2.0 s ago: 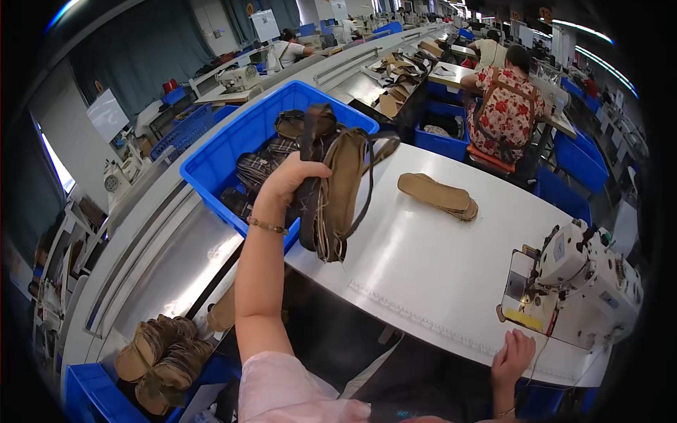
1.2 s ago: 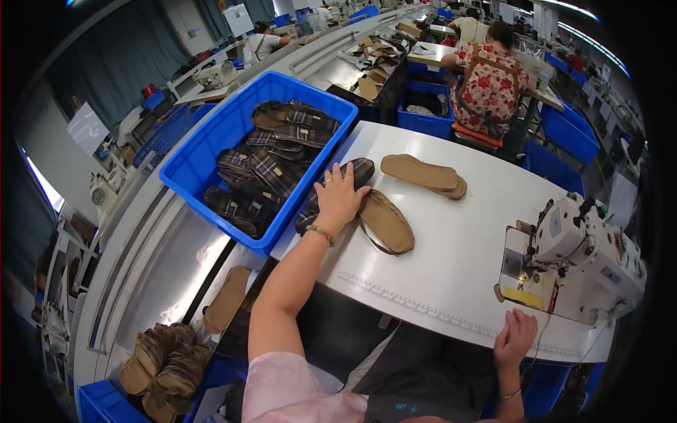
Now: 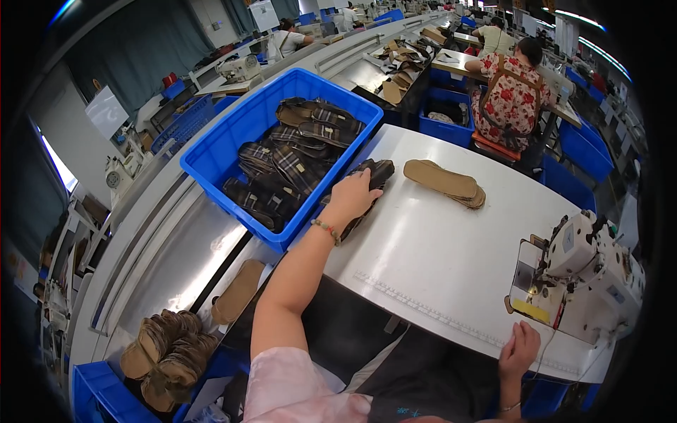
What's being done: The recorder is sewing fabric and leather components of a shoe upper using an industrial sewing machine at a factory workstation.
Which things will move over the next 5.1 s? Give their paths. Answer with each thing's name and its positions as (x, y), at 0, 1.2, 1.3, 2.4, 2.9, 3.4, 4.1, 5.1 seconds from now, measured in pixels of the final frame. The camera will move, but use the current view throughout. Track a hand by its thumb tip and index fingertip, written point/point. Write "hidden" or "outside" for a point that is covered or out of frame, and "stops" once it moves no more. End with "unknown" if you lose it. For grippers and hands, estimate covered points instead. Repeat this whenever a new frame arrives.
bundle of plaid shoe uppers: (358, 201) (355, 205) (355, 205) (355, 205) (355, 205) (373, 228) (346, 220) (346, 220)
bundle of plaid shoe uppers: (257, 162) (262, 147) (264, 140) (357, 181) (349, 178) (346, 182) (331, 141) (338, 170)
small stack of plaid shoe uppers: hidden hidden hidden hidden hidden (386, 169) (386, 169) (382, 187)
left hand: (379, 191)/(366, 171) (277, 151)/(260, 160) (281, 149)/(263, 157) (370, 179)/(347, 154) (381, 202)/(361, 163) (388, 247)/(381, 201) (349, 160)/(335, 127) (364, 199)/(362, 177)
right hand: (512, 342)/(518, 327) (512, 346)/(518, 330) (513, 346)/(518, 330) (507, 342)/(513, 327) (506, 341)/(513, 326) (502, 340)/(511, 325) stops

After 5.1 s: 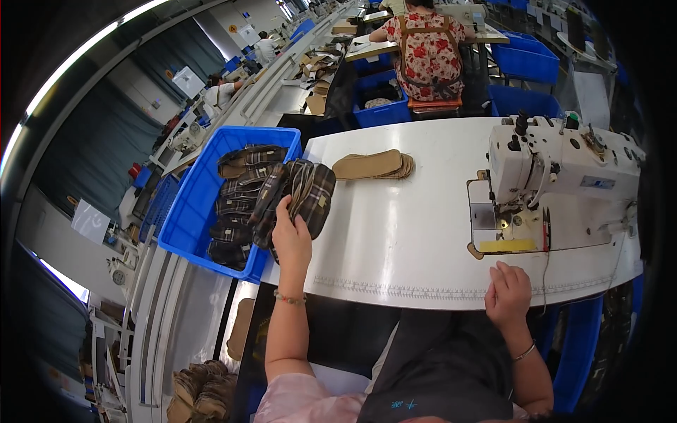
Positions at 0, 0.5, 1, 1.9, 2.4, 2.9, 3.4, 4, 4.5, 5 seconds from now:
small stack of plaid shoe uppers: (312, 199) (315, 235) stops
stack of tan insoles: (373, 166) (373, 166) (378, 172) (392, 182) (392, 168) (392, 168) (392, 168) (392, 168) (392, 168) (378, 167)
single tan insole: hidden hidden hidden hidden (386, 169) (382, 168) (445, 241) (449, 233) (447, 224) (451, 230)
red-handled thread snips: (546, 231) (546, 231) (546, 231) (546, 231) (546, 231) (546, 231) (546, 231) (584, 230) stops
left hand: (299, 215)/(290, 198) (353, 205)/(352, 187) (388, 188)/(388, 160) (420, 197)/(407, 163) (408, 180)/(408, 170) (401, 172)/(399, 170) (459, 251)/(460, 247) (470, 250)/(487, 232) (469, 239)/(480, 220) (386, 180)/(384, 165)
right hand: (493, 288)/(496, 270) (492, 288)/(495, 270) (487, 293)/(491, 275) (487, 293)/(492, 275) (486, 292)/(491, 275) (536, 260)/(543, 245) (580, 257)/(583, 254) (590, 241)/(592, 238) (497, 253)/(490, 238) (498, 256)/(492, 237)

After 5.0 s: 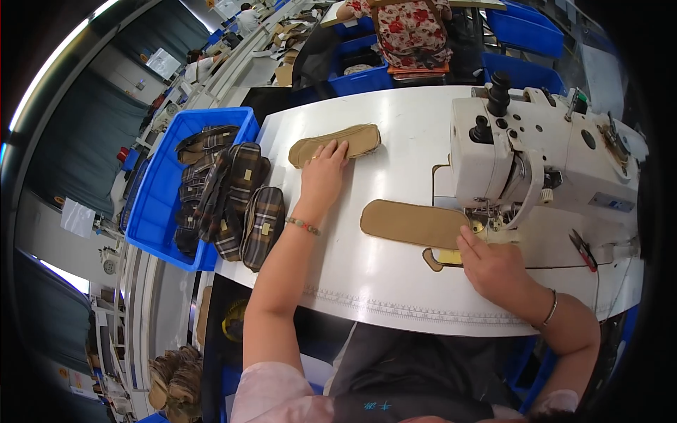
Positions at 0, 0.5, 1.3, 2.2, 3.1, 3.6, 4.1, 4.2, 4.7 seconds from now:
single plaid shoe upper: hidden hidden (250, 227) (377, 275) (406, 297) (404, 309) (412, 347) (418, 349) (408, 318)
left hand: (345, 160)/(345, 143) (323, 156)/(330, 143) (259, 211)/(251, 214) (358, 254)/(355, 251) (429, 273)/(425, 277) (440, 273)/(433, 288) (424, 296)/(420, 320) (417, 311)/(415, 331) (408, 294)/(405, 294)
right hand: (471, 262)/(465, 240) (473, 261)/(466, 240) (471, 261)/(465, 239) (445, 283)/(439, 274) (442, 293)/(443, 298) (434, 307)/(438, 307) (439, 335)/(440, 335) (441, 348)/(443, 347) (430, 340)/(438, 333)

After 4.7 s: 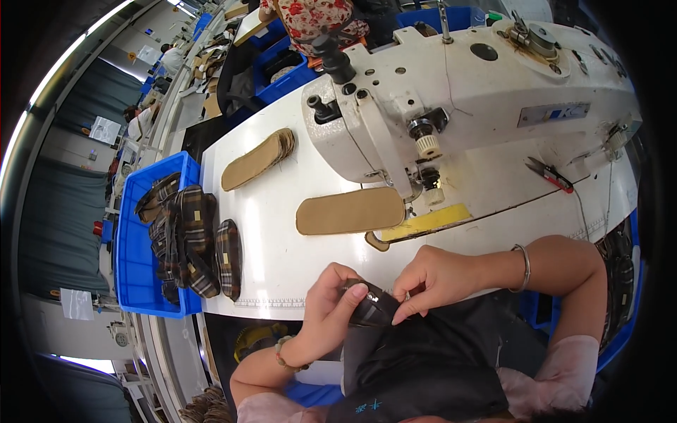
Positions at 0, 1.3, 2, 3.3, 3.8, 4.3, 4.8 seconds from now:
single tan insole: (350, 211) (344, 233) (344, 230) (344, 227) (350, 206) stops
single plaid shoe upper: (370, 307) (345, 233) (347, 233) (350, 233) (354, 213) stops
left hand: (360, 284)/(360, 284) (393, 208)/(391, 202) (397, 205)/(396, 201) (392, 208)/(391, 201) (382, 178)/(393, 161) (383, 177)/(394, 158) (374, 184)/(376, 168)
right hand: (401, 321)/(409, 312) (415, 248)/(418, 242) (416, 236)/(406, 225) (431, 248)/(413, 227) (432, 220)/(413, 196) (433, 221)/(413, 198) (422, 210)/(411, 196)

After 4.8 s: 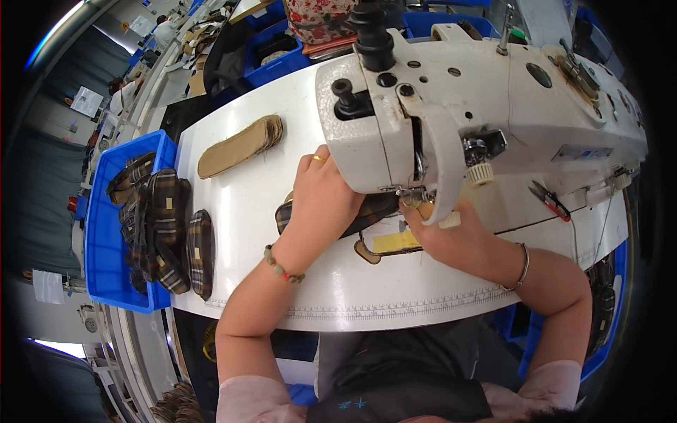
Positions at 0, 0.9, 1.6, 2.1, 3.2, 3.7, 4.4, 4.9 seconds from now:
single tan insole: (338, 207) (334, 202) (332, 202) (335, 206) hidden hidden (341, 250) (344, 263)
single plaid shoe upper: (341, 214) (337, 209) (337, 210) (338, 215) (343, 252) (334, 247) (353, 257) (373, 263)
left hand: (366, 187)/(370, 171) (385, 197)/(386, 188) (381, 215)/(385, 195) (383, 209)/(384, 192) (363, 199)/(357, 175) (365, 196)/(358, 182) (380, 208)/(374, 179) (381, 204)/(379, 180)
right hand: (413, 219)/(403, 204) (418, 211)/(406, 207) (427, 232)/(411, 217) (423, 230)/(402, 209) (410, 247)/(394, 227) (409, 244)/(388, 217) (413, 237)/(395, 215) (411, 233)/(396, 214)

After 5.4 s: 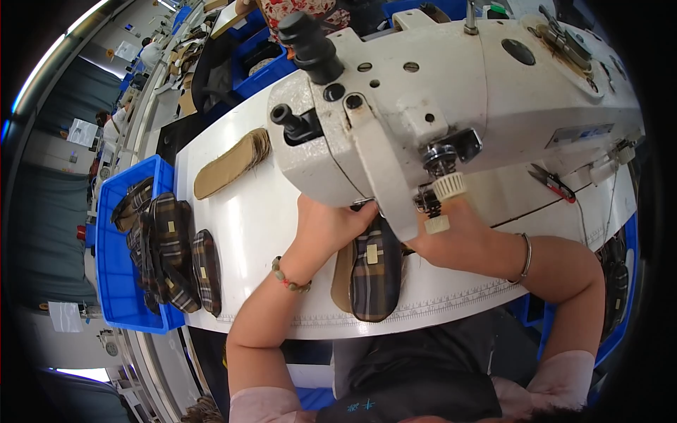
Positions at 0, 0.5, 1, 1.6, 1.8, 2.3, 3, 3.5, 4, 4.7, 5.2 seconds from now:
single tan insole: (347, 266) (344, 274) (388, 267) (394, 260) (394, 259) hidden hidden hidden hidden hidden hidden
single plaid shoe upper: (377, 263) (366, 271) (378, 266) (380, 258) (382, 256) (388, 245) (383, 249) (388, 218) (388, 215) (381, 231) (382, 221)
left hand: (375, 208)/(366, 184) (375, 201)/(363, 184) (369, 242)/(381, 227) (370, 246)/(380, 215) (368, 307)/(391, 242) (374, 298)/(398, 253) (377, 258)/(388, 224) (381, 270)/(397, 240) (385, 267)/(400, 241) (372, 233)/(383, 211) (365, 231)/(370, 210)
right hand: (410, 233)/(402, 222) (404, 275)/(409, 266) (412, 278)/(411, 257) (415, 271)/(413, 251) (417, 273)/(418, 255) (415, 301)/(421, 284) (412, 269)/(415, 255) (413, 280)/(411, 262) (415, 289)/(410, 266) (406, 261)/(405, 247) (402, 225)/(399, 219)

